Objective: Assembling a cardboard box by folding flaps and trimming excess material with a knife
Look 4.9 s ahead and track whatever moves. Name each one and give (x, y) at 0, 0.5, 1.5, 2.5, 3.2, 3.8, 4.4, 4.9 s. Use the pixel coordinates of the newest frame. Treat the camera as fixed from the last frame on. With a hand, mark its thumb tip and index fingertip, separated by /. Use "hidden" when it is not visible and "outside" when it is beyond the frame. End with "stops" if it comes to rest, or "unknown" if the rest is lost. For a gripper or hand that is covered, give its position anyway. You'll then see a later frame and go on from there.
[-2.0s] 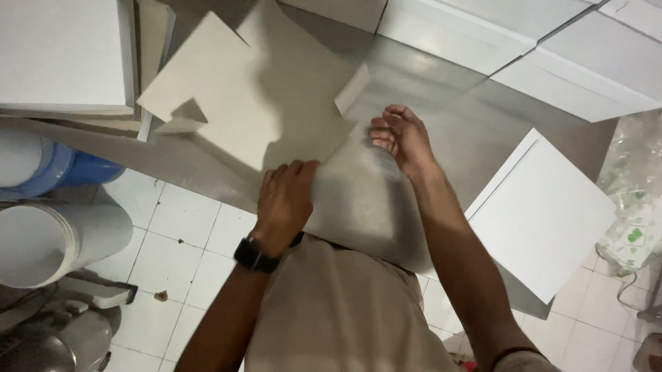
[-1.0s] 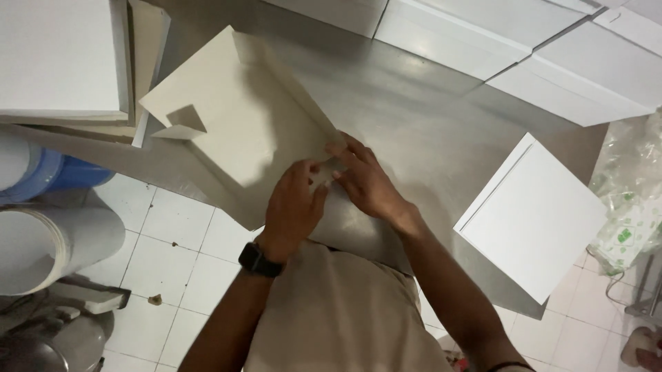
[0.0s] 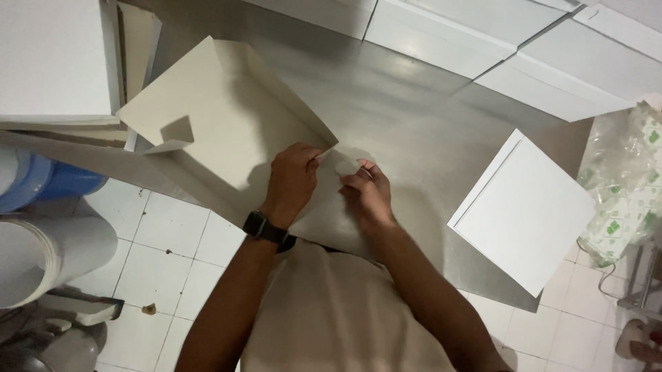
folding cardboard box: (230, 136) (235, 144) (236, 150) (238, 155) (238, 160) (245, 172) (249, 171) (254, 179)
left hand: (319, 156)/(322, 157) (323, 156)/(324, 154) (322, 157)/(323, 155) (320, 156)/(320, 152) (324, 159)/(324, 154) (332, 170)/(335, 160) (331, 172)/(339, 161) (334, 177)/(341, 161)
right hand: (340, 178)/(355, 162) (339, 171)/(342, 154) (334, 169)/(338, 153) (331, 168)/(337, 151) (331, 168)/(338, 151) (334, 171)/(340, 153) (339, 173)/(349, 154) (336, 170)/(349, 157)

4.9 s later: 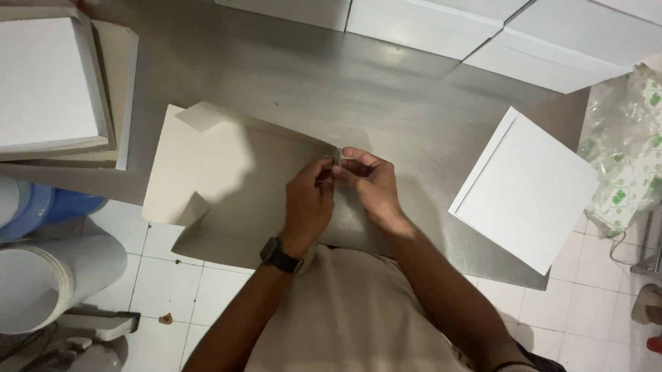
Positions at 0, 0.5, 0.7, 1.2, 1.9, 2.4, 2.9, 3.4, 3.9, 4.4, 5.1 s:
folding cardboard box: (246, 186) (244, 185) (244, 186) (252, 184) (265, 156) (288, 96) (288, 88) (283, 102) stops
left hand: (327, 175)/(333, 159) (323, 178)/(327, 159) (336, 178)/(339, 166) (316, 188)/(313, 154) (245, 245)/(245, 228) (303, 205)/(294, 176) (344, 156)/(330, 151) (316, 173)/(312, 175) (317, 184)/(315, 171) (317, 182)/(314, 175) (312, 174)/(313, 175)
right hand: (329, 168)/(341, 153) (349, 165)/(346, 152) (352, 157)/(333, 151) (325, 169)/(353, 133) (390, 137)/(397, 130) (383, 177)/(388, 168) (368, 141)/(371, 143) (341, 181)/(345, 175) (328, 182)/(340, 178) (325, 181)/(329, 173) (324, 178)/(328, 169)

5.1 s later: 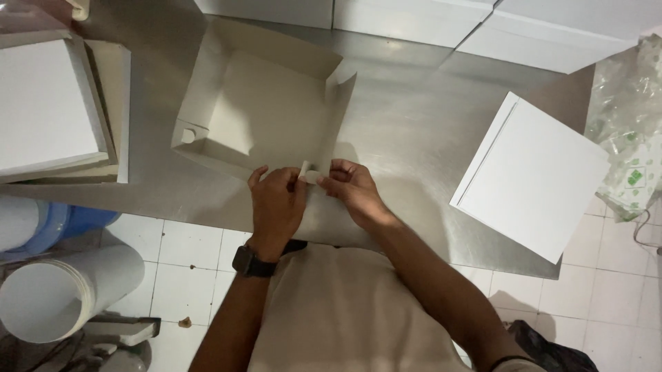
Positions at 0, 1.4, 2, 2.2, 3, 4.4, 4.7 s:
folding cardboard box: (267, 106) (264, 121) (259, 123) (256, 125) (250, 121) (248, 134) (247, 133)
left hand: (302, 175)/(304, 176) (308, 187)/(301, 180) (303, 95)/(302, 96) (295, 92)/(297, 98) (302, 107)/(298, 100) (309, 116)/(308, 113) (312, 126)/(312, 122)
right hand: (314, 179)/(319, 169) (344, 153)/(352, 142) (344, 120)/(345, 112) (347, 118)/(346, 111) (341, 118)/(343, 110) (334, 126)/(338, 119) (326, 127)/(333, 122)

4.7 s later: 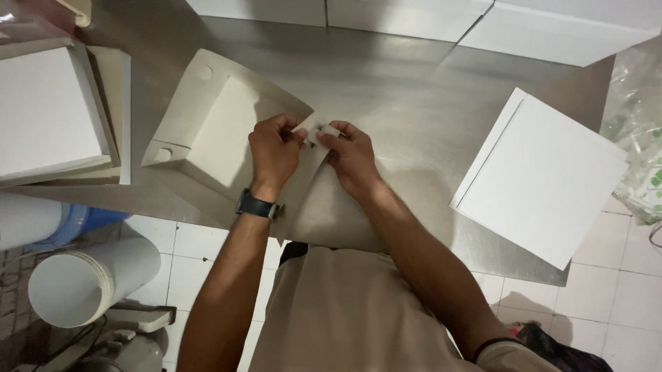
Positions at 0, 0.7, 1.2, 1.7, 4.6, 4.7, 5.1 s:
folding cardboard box: (238, 139) (239, 139) (239, 139) (240, 142) (182, 111) stops
large kitchen knife: hidden hidden hidden hidden outside outside (102, 37)
right hand: (317, 132)/(324, 126) (319, 134)/(328, 127) (320, 134)/(329, 128) (322, 134)/(330, 128) outside outside (116, 108)/(153, 102)

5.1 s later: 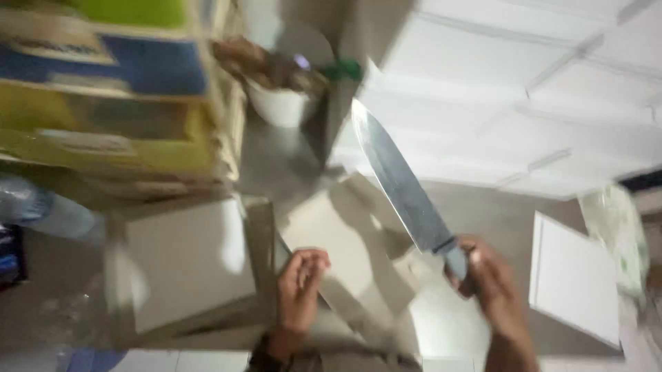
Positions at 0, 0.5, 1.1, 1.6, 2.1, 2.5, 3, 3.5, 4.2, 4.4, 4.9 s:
large kitchen knife: (416, 207) (481, 298) (496, 315) (471, 310) (458, 325) (468, 330) (464, 330) (465, 328) (466, 330) (463, 332) (459, 335)
left hand: (322, 262)/(326, 259) (427, 260)/(422, 253) (413, 259)/(409, 260) (415, 257)/(413, 264) (412, 256)/(410, 257) (409, 260)/(410, 258) (411, 261)/(410, 260) (412, 261)/(411, 260) (414, 265)/(415, 262) stops
right hand: (472, 254)/(447, 246) (482, 333)/(470, 322) (488, 305)/(481, 311) (459, 307)/(458, 306) (450, 316)/(450, 322) (457, 318)/(458, 327) (452, 318)/(454, 328) (453, 317)/(456, 327) (454, 317)/(456, 327) (450, 318)/(451, 325) (446, 319)/(444, 325)

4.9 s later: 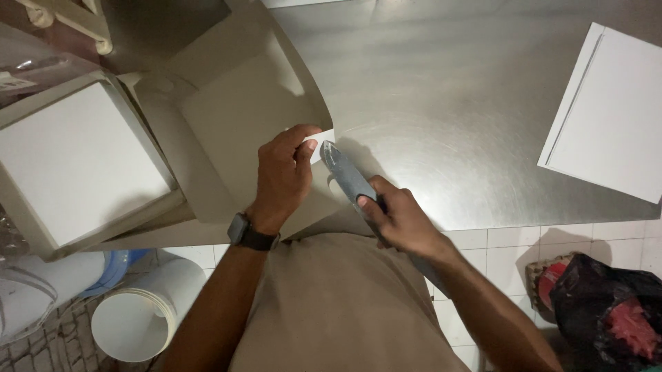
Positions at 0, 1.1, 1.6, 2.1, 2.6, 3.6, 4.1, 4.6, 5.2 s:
folding cardboard box: (243, 119) (226, 109) (223, 108) (222, 107) (217, 109) (219, 110) (219, 110) (220, 110) (225, 107)
large kitchen knife: (378, 215) (364, 209) (363, 208) (363, 209) (359, 211) (354, 211) (353, 211) (351, 211) (358, 218)
left hand: (311, 134)/(322, 130) (299, 138)/(307, 138) (297, 139)/(305, 138) (294, 145)/(298, 137) (290, 147)/(290, 143) (285, 145)/(295, 143) (287, 146)/(300, 147) (288, 149)/(299, 147) (299, 141)/(300, 142)
right hand: (360, 199)/(361, 205) (348, 193)/(350, 195) (342, 191)/(344, 193) (340, 189)/(340, 189) (334, 191)/(339, 191) (330, 188)/(334, 191) (328, 187)/(330, 191) (325, 187)/(329, 192) (333, 198)/(343, 198)

